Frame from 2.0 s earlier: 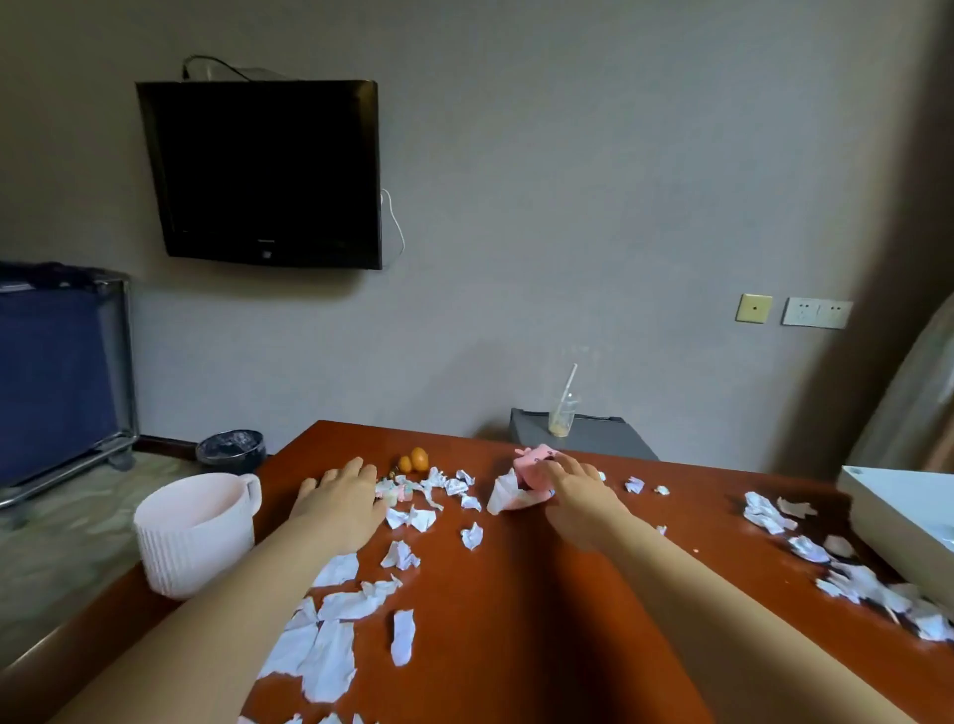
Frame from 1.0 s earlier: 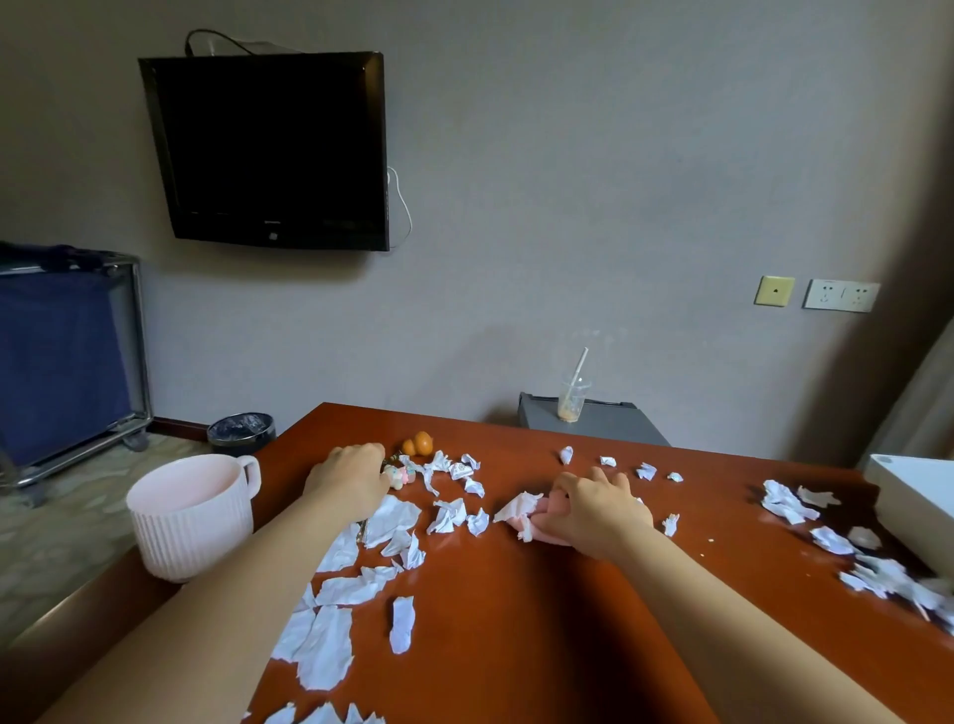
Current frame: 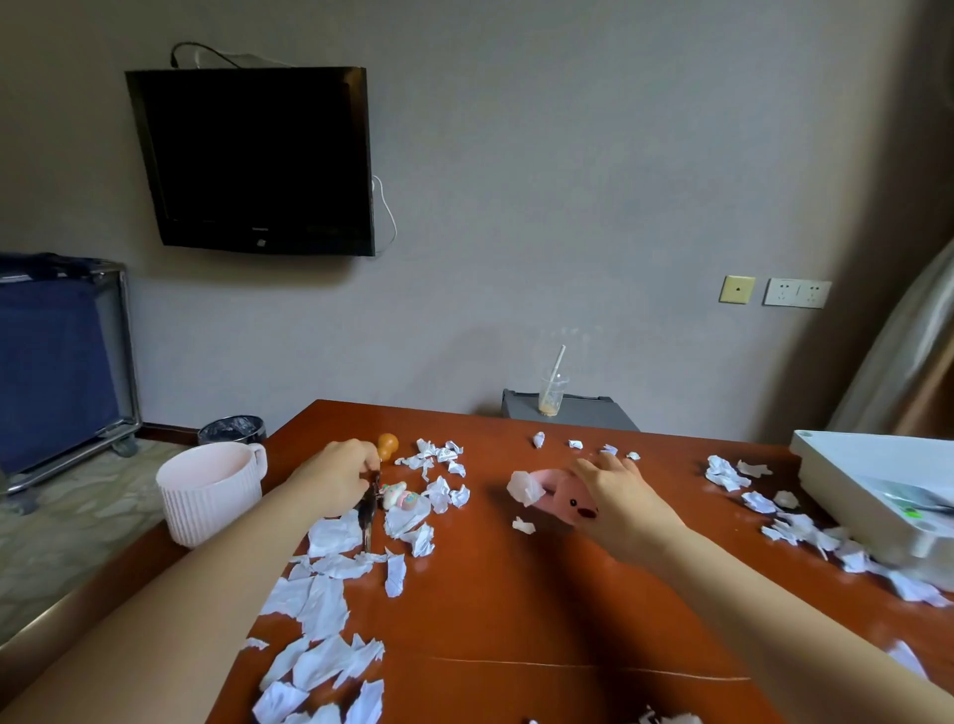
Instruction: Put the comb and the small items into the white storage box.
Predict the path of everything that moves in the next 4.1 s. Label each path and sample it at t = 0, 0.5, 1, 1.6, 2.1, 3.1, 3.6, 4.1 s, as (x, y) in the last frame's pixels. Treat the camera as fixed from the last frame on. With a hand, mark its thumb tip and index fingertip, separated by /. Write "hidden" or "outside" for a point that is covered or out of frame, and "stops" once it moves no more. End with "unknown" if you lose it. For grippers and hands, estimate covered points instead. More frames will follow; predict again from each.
bunch of keys with gourd charm: (374, 487) (381, 490) (405, 475) (604, 484) (836, 596) outside outside outside
pink plush pouch: (566, 497) (561, 509) (590, 489) (783, 514) outside outside outside outside
left hand: (362, 476)/(379, 465) (362, 497)/(372, 496) (399, 430)/(402, 439) (600, 416)/(607, 431) (823, 524)/(843, 551) outside outside (949, 463)/(941, 481)
right hand: (568, 511)/(563, 464) (580, 523)/(559, 475) (606, 486)/(584, 449) (731, 523)/(725, 489) outside/(909, 584) outside outside outside

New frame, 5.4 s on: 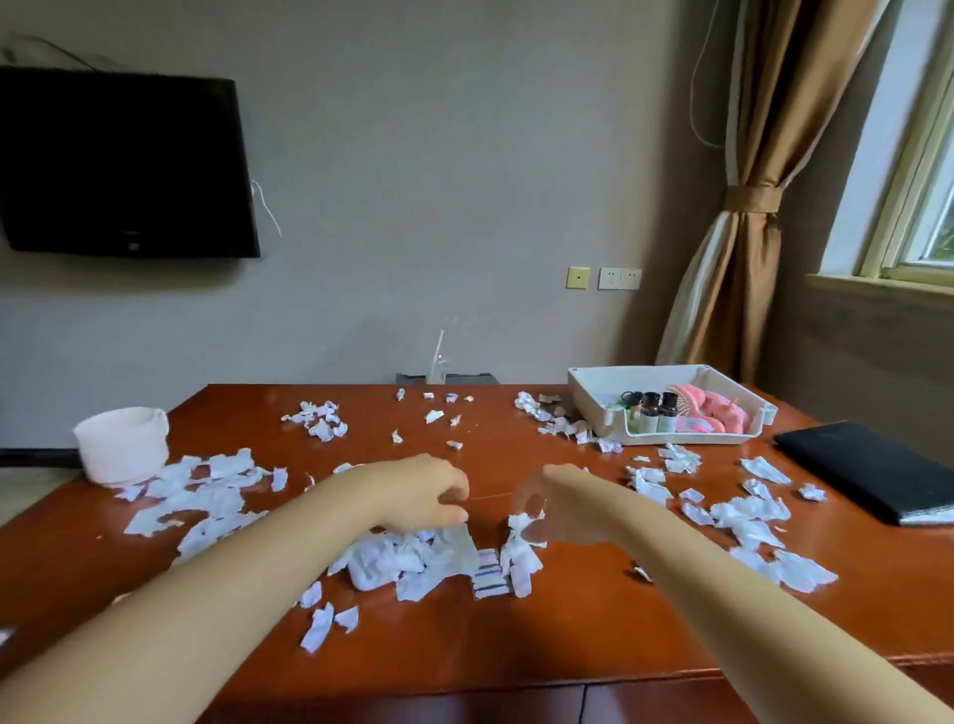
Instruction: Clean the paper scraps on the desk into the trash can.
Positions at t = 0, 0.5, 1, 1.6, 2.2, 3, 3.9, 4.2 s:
white earbud case: hidden hidden (360, 554) (383, 559) (410, 499) (607, 373) (625, 418) (622, 421)
small striped packet: (489, 573) (481, 560) (486, 530) (505, 510) (534, 490) (690, 378) (680, 433) (681, 432)
left hand: (468, 509)/(463, 507) (409, 563)/(430, 524) (355, 551)/(371, 541) (396, 556)/(368, 541) (417, 486)/(419, 466) (604, 361)/(606, 355) (624, 407)/(626, 400) (617, 398)/(618, 403)
right hand: (523, 527)/(511, 504) (470, 583)/(475, 545) (474, 556)/(481, 530) (506, 519)/(501, 483) (541, 488)/(533, 449) (704, 368)/(694, 351) (689, 419)/(677, 402) (691, 419)/(682, 412)

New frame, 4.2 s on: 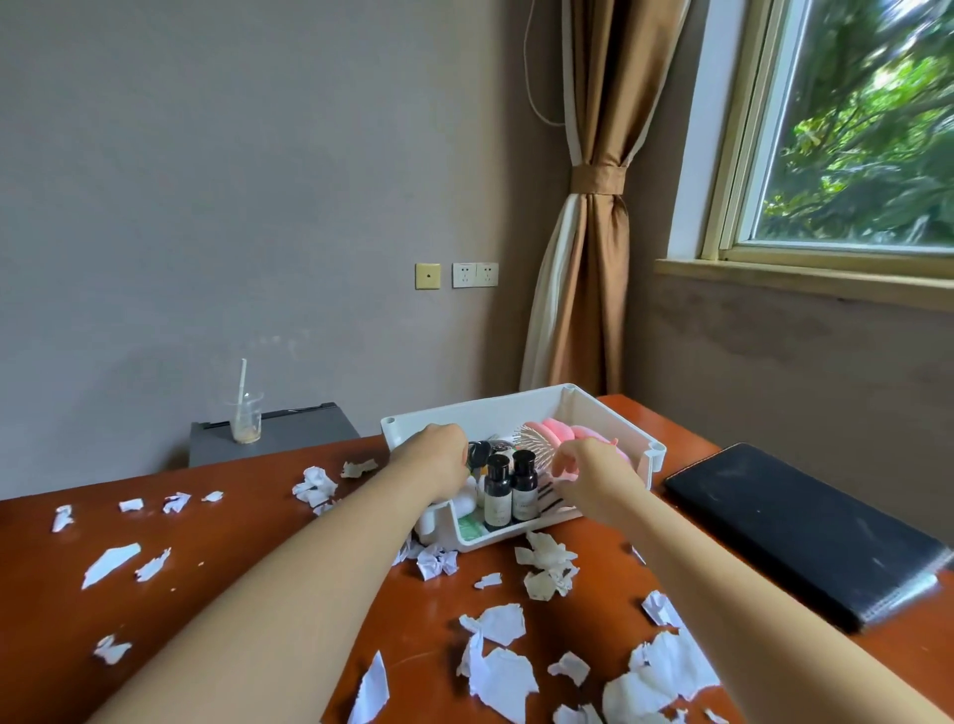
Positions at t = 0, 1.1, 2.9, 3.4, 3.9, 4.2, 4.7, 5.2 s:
handful of white paper scraps: hidden outside (485, 692) outside outside outside outside outside
left hand: (453, 463)/(458, 469) outside outside/(484, 692) outside/(439, 722) outside outside outside outside
right hand: (561, 479)/(549, 468) outside outside/(577, 715) outside outside/(769, 696) outside outside outside

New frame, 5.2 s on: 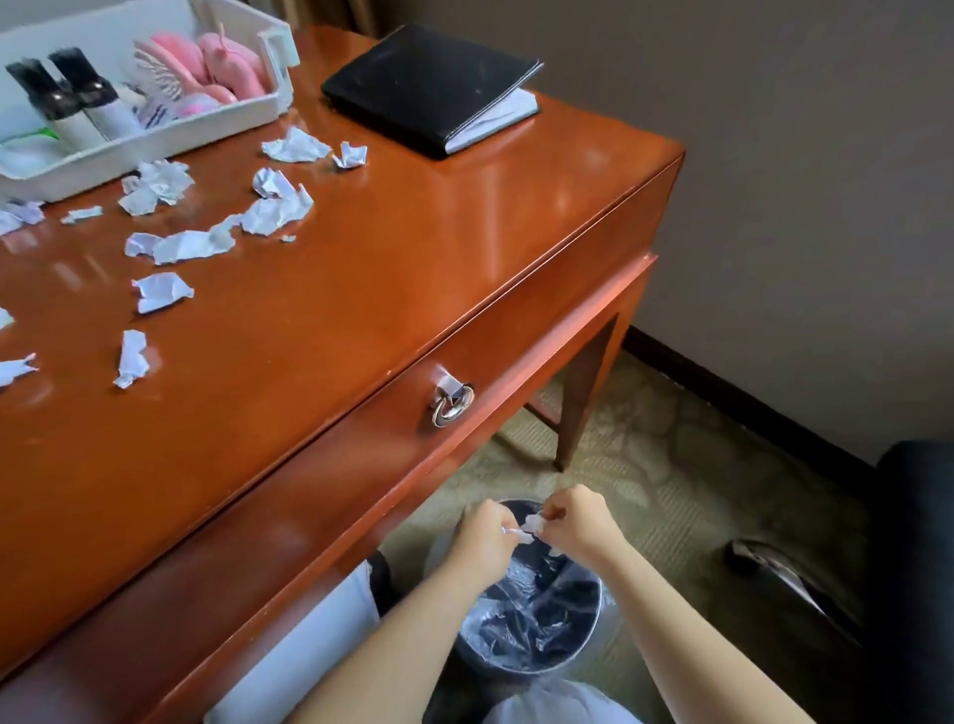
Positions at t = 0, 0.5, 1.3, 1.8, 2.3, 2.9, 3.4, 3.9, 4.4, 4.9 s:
handful of white paper scraps: (517, 534) (526, 587) stops
handful of white paper scraps: (535, 524) (537, 597) stops
bunch of crumpled paper scraps: (155, 185) (155, 185) (155, 185) (155, 185) (155, 185) (173, 191) (180, 225) (172, 242) (150, 243) (112, 104)
bunch of crumpled paper scraps: (276, 205) (276, 205) (276, 205) (276, 205) (276, 205) (249, 184) (225, 198) (178, 213) (156, 216) (141, 74)
left hand: (522, 533)/(521, 549) (514, 550)/(511, 529) (409, 500)/(454, 456) (171, 329)/(174, 225) (192, 247)/(191, 157) (200, 220)/(205, 169) (150, 237)/(174, 154) (137, 237)/(158, 231) (94, 226)/(148, 224) (86, 83)/(128, 99)
right hand: (547, 526)/(554, 536) (551, 544)/(549, 534) (480, 408)/(454, 382) (256, 298)/(270, 227) (223, 233)/(249, 121) (224, 236)/(225, 174) (245, 241)/(204, 161) (190, 243)/(192, 208) (189, 227)/(198, 225) (209, 120)/(216, 125)

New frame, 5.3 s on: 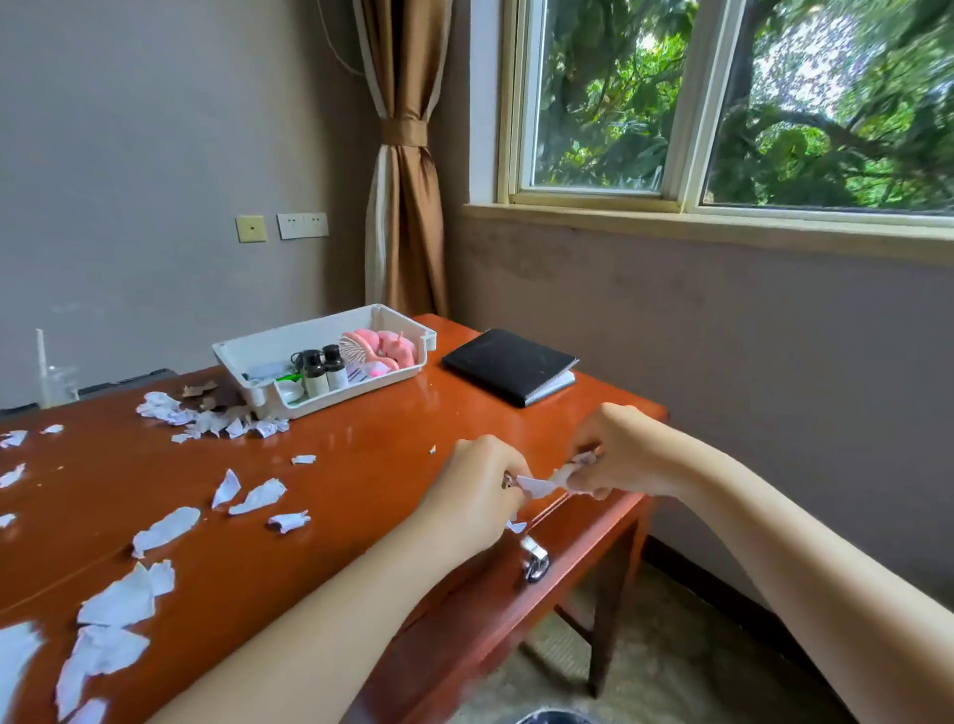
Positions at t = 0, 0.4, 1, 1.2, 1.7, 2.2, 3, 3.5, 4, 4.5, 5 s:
bunch of crumpled paper scraps: (532, 485) (628, 647) (589, 723) outside outside outside hidden hidden hidden hidden hidden
bunch of crumpled paper scraps: (571, 472) (665, 638) outside outside outside outside hidden hidden hidden hidden hidden
wad of large white paper scraps: hidden hidden hidden hidden hidden hidden hidden outside outside outside (51, 549)
bunch of torn white paper scraps: (116, 615) (116, 615) (116, 615) (116, 615) (116, 615) (116, 615) (116, 615) (116, 615) (54, 647) (31, 635) (137, 511)
left hand: (521, 479)/(524, 506) (611, 636)/(617, 656) outside outside outside (575, 709)/(577, 681) (169, 687)/(190, 552) outside/(60, 599) outside outside (64, 544)/outside
right hand: (572, 485)/(582, 490) (664, 653)/(674, 663) outside outside outside (587, 626)/(568, 613) (329, 541)/(303, 491) (191, 557)/(192, 488) (54, 675)/(43, 598) (71, 613)/(59, 615) (184, 482)/(180, 493)

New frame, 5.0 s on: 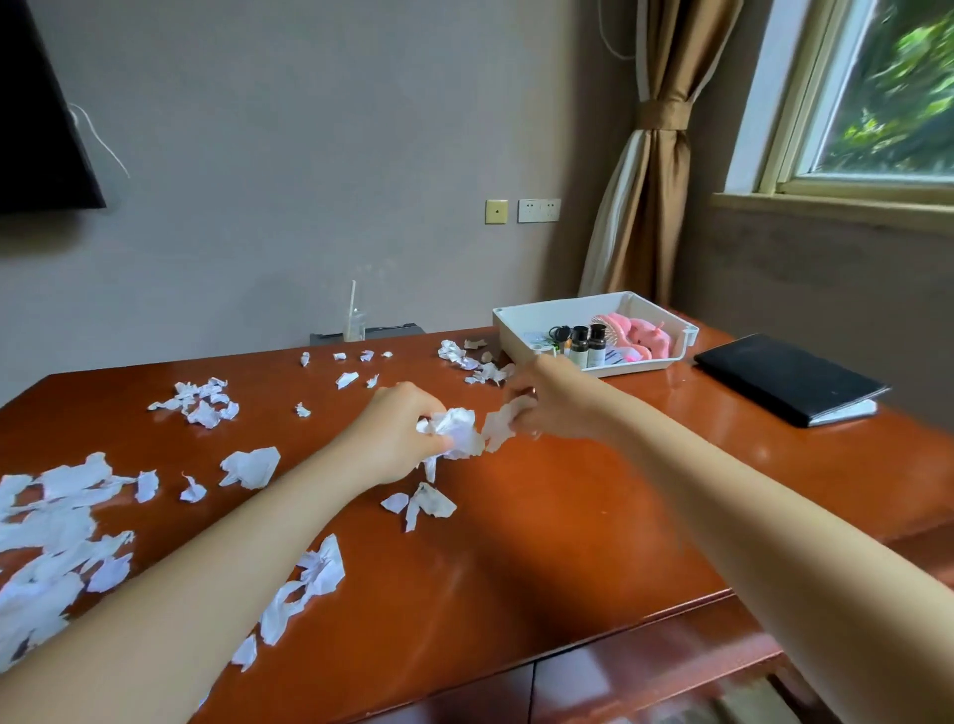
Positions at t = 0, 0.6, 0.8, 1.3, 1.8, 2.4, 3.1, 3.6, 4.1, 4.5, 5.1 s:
wad of large white paper scraps: (453, 433) (860, 575) (941, 675) outside outside outside hidden hidden hidden hidden hidden
bunch of torn white paper scraps: (504, 422) (926, 579) outside outside outside outside hidden hidden hidden hidden hidden
small white paper scraps: (422, 503) (422, 503) (422, 503) (422, 503) (422, 503) (422, 503) (429, 497) (434, 493) (393, 437) (397, 420) (375, 401)
cluster of small crumpled paper scraps: (477, 363) (477, 363) (477, 363) (477, 363) (477, 363) (477, 363) (477, 363) (477, 363) (477, 363) (485, 368) (455, 361)
left hand: (454, 432)/(421, 440) (832, 568)/(798, 560) (902, 669)/(884, 657) outside outside outside (624, 507)/(634, 488) (430, 485)/(443, 472) (387, 427)/(389, 425) (420, 410)/(382, 366) (395, 369)/(369, 341)
right hand: (522, 410)/(514, 418) (932, 579)/(944, 594) outside outside outside outside (707, 534)/(693, 538) (574, 458)/(570, 423) (526, 417)/(510, 419) (489, 395)/(498, 372) (445, 361)/(453, 332)

